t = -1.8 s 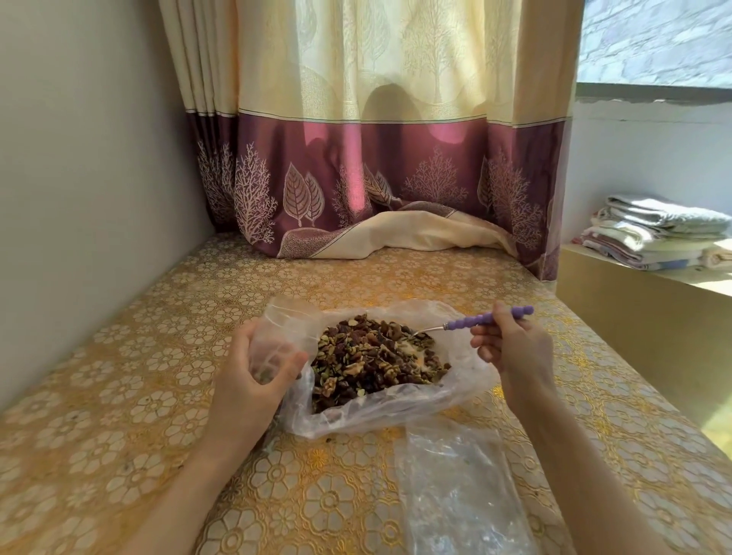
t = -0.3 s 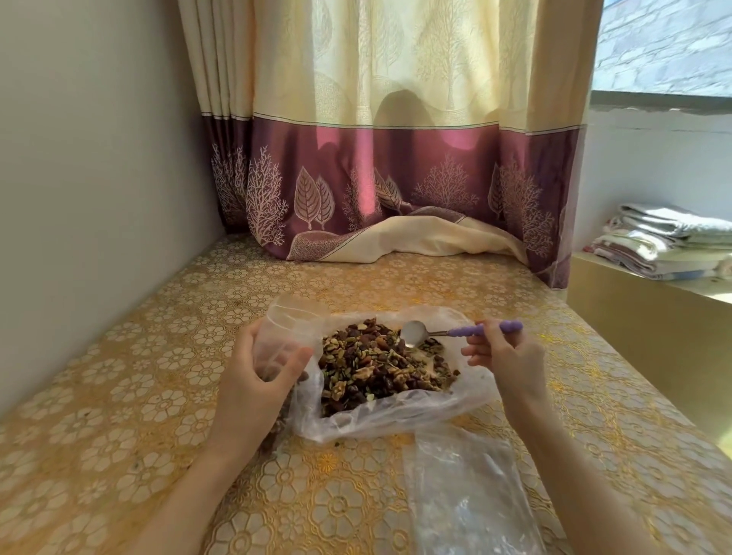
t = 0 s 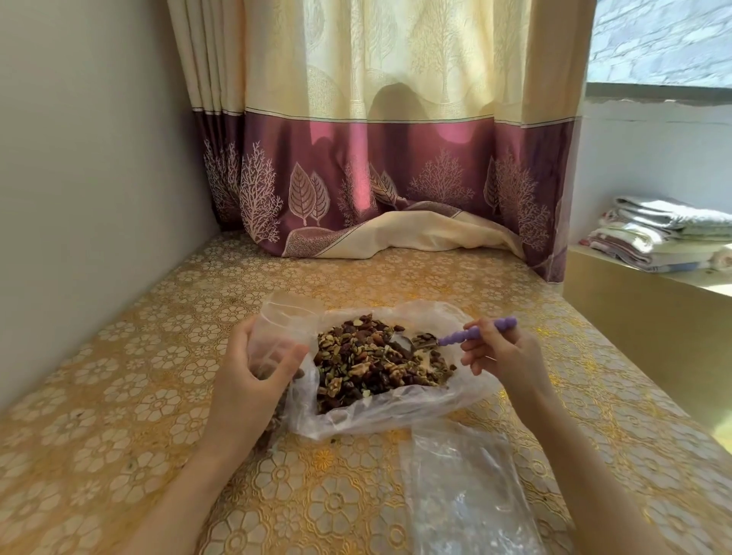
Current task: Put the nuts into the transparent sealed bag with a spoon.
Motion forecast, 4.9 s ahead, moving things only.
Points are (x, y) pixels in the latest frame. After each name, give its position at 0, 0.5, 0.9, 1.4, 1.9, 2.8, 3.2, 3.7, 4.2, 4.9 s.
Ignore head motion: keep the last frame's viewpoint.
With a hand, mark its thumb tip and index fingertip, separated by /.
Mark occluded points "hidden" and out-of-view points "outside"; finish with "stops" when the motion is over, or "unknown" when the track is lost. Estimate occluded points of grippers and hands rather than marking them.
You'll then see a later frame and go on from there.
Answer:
metal spoon with purple handle: (454, 338) (463, 338) (451, 312) (352, 286) (385, 272) (431, 321) (430, 324) (425, 331) (442, 330) (364, 288)
right hand: (480, 317)/(464, 333) (495, 317)/(478, 335) (492, 291)/(469, 310) (386, 248)/(365, 285) (425, 250)/(402, 271) (447, 317)/(434, 316) (453, 311)/(434, 324) (444, 315)/(426, 335) (471, 316)/(449, 333) (407, 256)/(384, 285)

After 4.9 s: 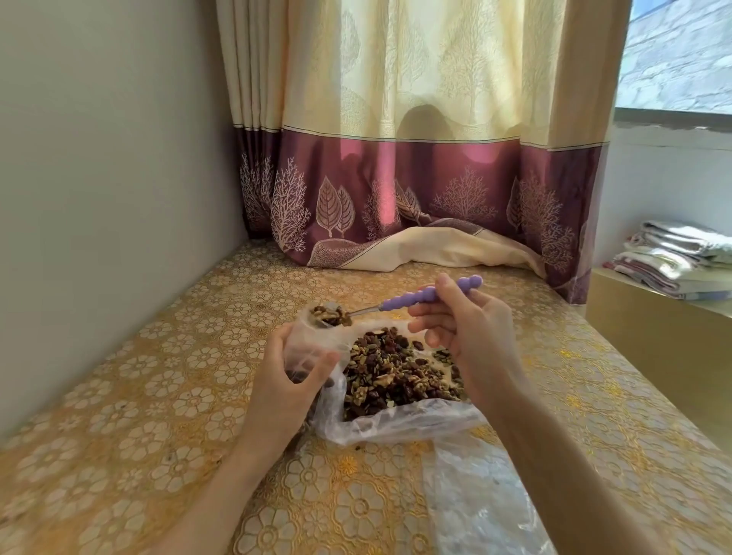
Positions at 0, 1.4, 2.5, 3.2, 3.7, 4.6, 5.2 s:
metal spoon with purple handle: (397, 302) (483, 352) (466, 323) (389, 302) (481, 333) (459, 355) (460, 359)
left hand: (340, 356)/(309, 323) (330, 355)/(311, 329) (338, 358)/(313, 327) (340, 359)/(316, 335) stops
right hand: (439, 274)/(416, 300) (516, 332)/(498, 344) (513, 305)/(485, 323) (427, 282)/(401, 293) (515, 315)/(492, 330) (485, 338)/(463, 358) (485, 344)/(457, 363)

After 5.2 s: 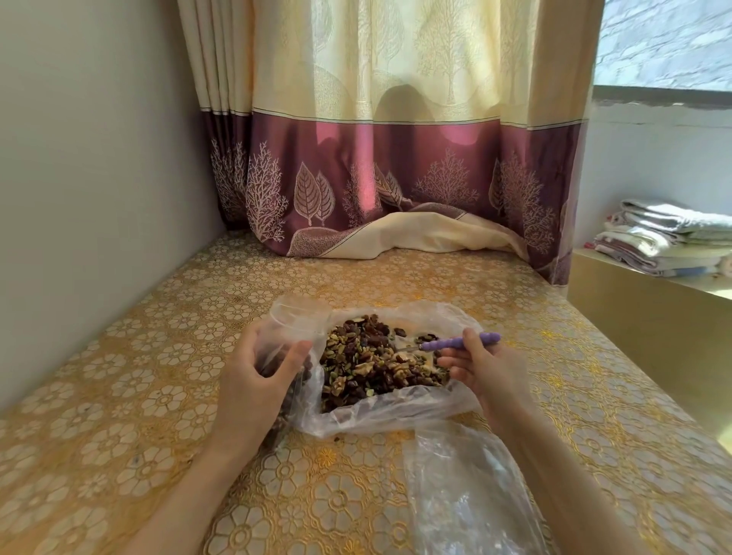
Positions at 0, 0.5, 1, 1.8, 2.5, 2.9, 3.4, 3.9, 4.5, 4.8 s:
metal spoon with purple handle: (440, 344) (442, 336) (396, 280) (428, 288) (451, 339) (452, 350) (448, 350) (449, 349) (435, 315) (386, 331)
small transparent zip bag with nuts: (281, 363) (282, 362) (280, 364) (273, 364) (262, 352) (282, 359) (289, 361) (310, 373) stops
left hand: (309, 347)/(293, 329) (310, 347)/(296, 331) (311, 346)/(292, 323) (303, 342)/(284, 324) (280, 323)/(262, 298) (328, 373)/(271, 308) (324, 379)/(279, 319) (343, 404)/(314, 351) (338, 396)/(312, 355) (337, 394)/(306, 337)
right hand: (466, 328)/(437, 348) (478, 318)/(453, 334) (444, 254)/(419, 279) (472, 272)/(447, 287) (479, 321)/(460, 339) (479, 333)/(465, 349) (479, 328)/(460, 349) (478, 326)/(455, 348) (481, 296)/(452, 318) (424, 306)/(397, 328)

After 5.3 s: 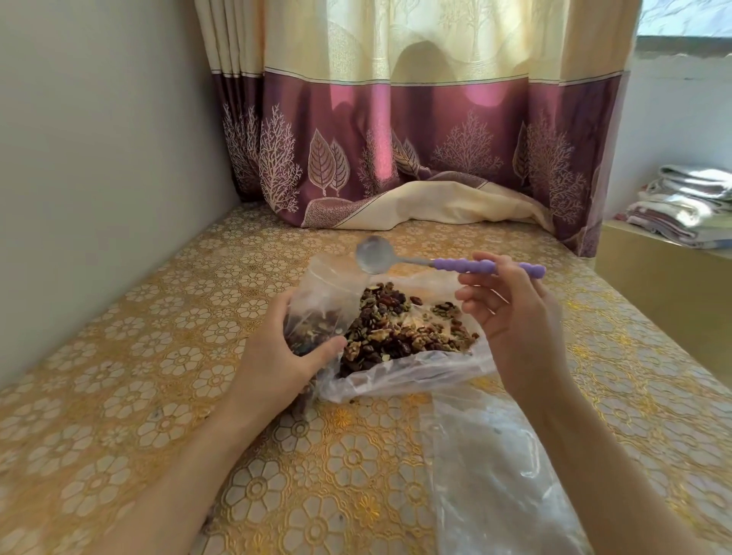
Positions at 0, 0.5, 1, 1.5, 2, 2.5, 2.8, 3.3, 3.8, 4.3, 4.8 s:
metal spoon with purple handle: (448, 264) (498, 296) (498, 304) (493, 310) (497, 306) (496, 306) (486, 312) (479, 325) (485, 292) (397, 242) (442, 238)
right hand: (495, 254)/(470, 259) (538, 272)/(516, 283) (538, 278)/(513, 293) (531, 280)/(508, 301) (542, 276)/(516, 294) (536, 272)/(508, 296) (518, 274)/(499, 306) (511, 298)/(492, 320) (531, 270)/(505, 290) (436, 203)/(410, 238) (489, 213)/(459, 235)

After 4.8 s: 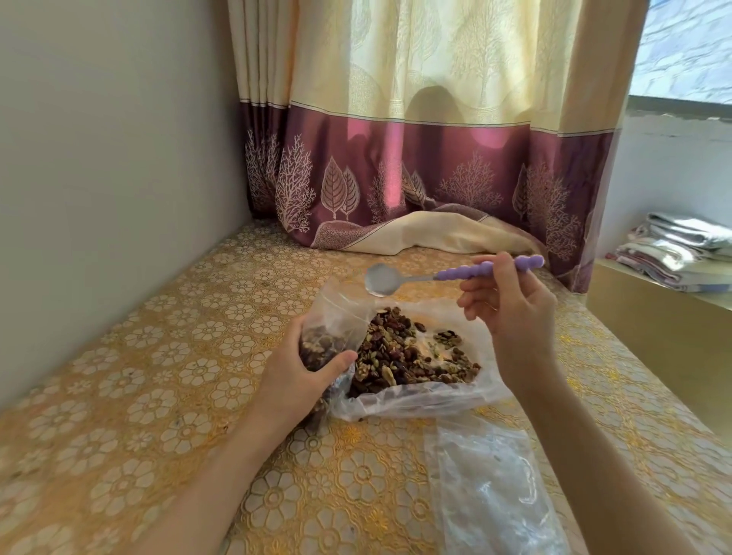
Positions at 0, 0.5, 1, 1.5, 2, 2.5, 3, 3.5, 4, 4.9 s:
metal spoon with purple handle: (454, 274) (472, 332) (470, 345) (475, 351) (475, 349) (480, 297) (404, 281) (466, 319) (444, 332) (460, 312)
right hand: (497, 255)/(470, 272) (504, 316)/(483, 330) (499, 321)/(476, 347) (504, 332)/(484, 351) (508, 331)/(487, 348) (524, 278)/(496, 303) (438, 257)/(416, 275) (498, 302)/(472, 319) (469, 312)/(445, 336) (498, 297)/(470, 318)

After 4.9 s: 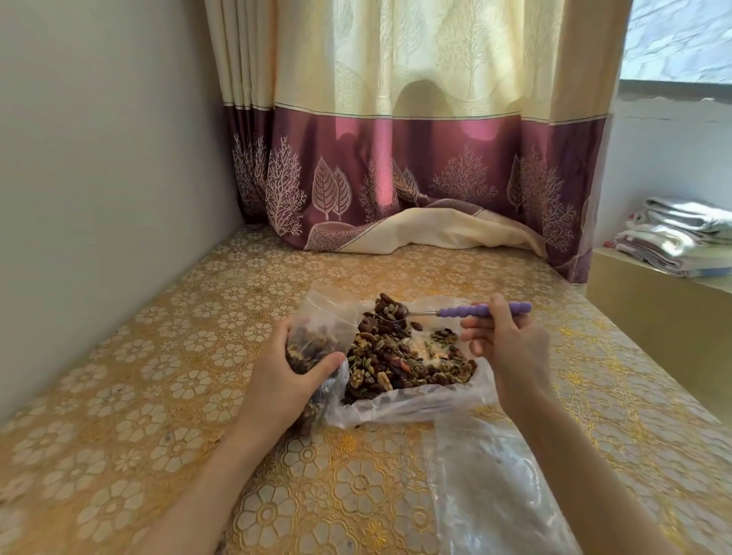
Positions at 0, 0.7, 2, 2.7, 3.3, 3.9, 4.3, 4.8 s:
metal spoon with purple handle: (454, 311) (400, 289) (443, 329) (435, 328) (414, 295) (452, 292) (463, 322) (467, 324)
small transparent zip bag with nuts: (313, 356) (314, 355) (316, 356) (316, 354) (316, 355) (299, 350) stops
left hand: (346, 359)/(316, 321) (346, 360)/(317, 335) (348, 362)/(318, 330) (347, 363)/(318, 330) (346, 363)/(318, 331) (331, 347)/(301, 321) (322, 340)/(296, 312) (327, 344)/(300, 315)
right hand: (493, 293)/(465, 317) (434, 269)/(411, 284) (472, 314)/(446, 331) (460, 315)/(436, 335) (457, 272)/(425, 303) (487, 282)/(463, 294) (490, 297)/(469, 318) (496, 300)/(476, 320)

